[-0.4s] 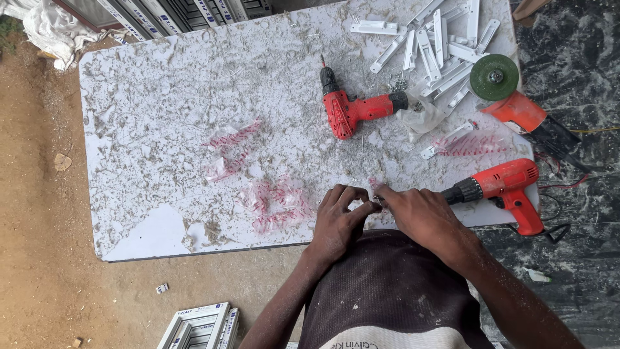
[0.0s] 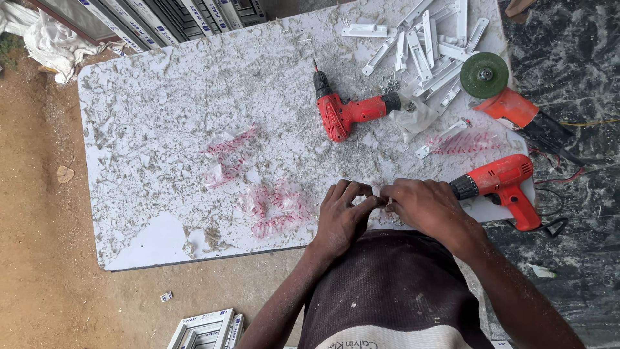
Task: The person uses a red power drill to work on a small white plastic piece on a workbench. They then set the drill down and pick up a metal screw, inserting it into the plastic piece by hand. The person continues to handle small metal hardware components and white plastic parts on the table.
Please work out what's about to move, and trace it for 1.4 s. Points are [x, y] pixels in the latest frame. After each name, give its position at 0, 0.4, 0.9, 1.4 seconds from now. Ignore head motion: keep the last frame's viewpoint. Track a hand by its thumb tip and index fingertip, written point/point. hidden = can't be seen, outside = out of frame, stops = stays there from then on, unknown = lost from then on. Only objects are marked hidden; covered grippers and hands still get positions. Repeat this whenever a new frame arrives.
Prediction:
small clear plastic bag of metal hardware: [381, 199] [416, 166] [445, 151] [535, 224]
left hand: [368, 211]/[381, 201] [396, 162]/[402, 155] [435, 111]/[429, 110] [595, 197]/[599, 189]
right hand: [393, 204]/[385, 192] [408, 188]/[420, 150] [475, 161]/[423, 141] [497, 220]/[509, 198]

